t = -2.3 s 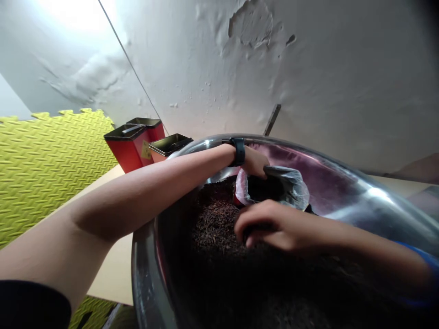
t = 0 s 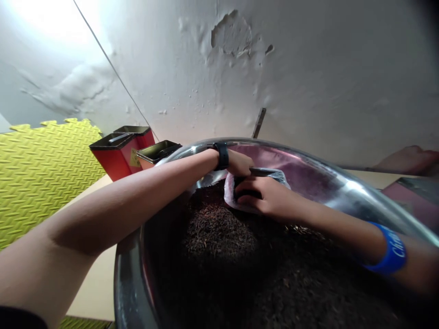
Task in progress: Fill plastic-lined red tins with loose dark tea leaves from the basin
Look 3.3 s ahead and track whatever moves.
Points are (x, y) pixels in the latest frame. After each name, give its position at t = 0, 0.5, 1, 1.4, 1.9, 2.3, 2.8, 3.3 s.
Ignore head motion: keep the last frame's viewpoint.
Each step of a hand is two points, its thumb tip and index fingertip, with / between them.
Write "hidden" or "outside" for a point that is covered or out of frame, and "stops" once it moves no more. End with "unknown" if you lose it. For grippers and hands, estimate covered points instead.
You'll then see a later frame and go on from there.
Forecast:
right hand: (241, 200)/(234, 197) (238, 272)/(221, 247) (256, 265)/(242, 276) (253, 200)/(243, 201) (239, 196)/(248, 208) (239, 207)/(237, 198) (240, 220)/(247, 213) (243, 223)/(243, 209)

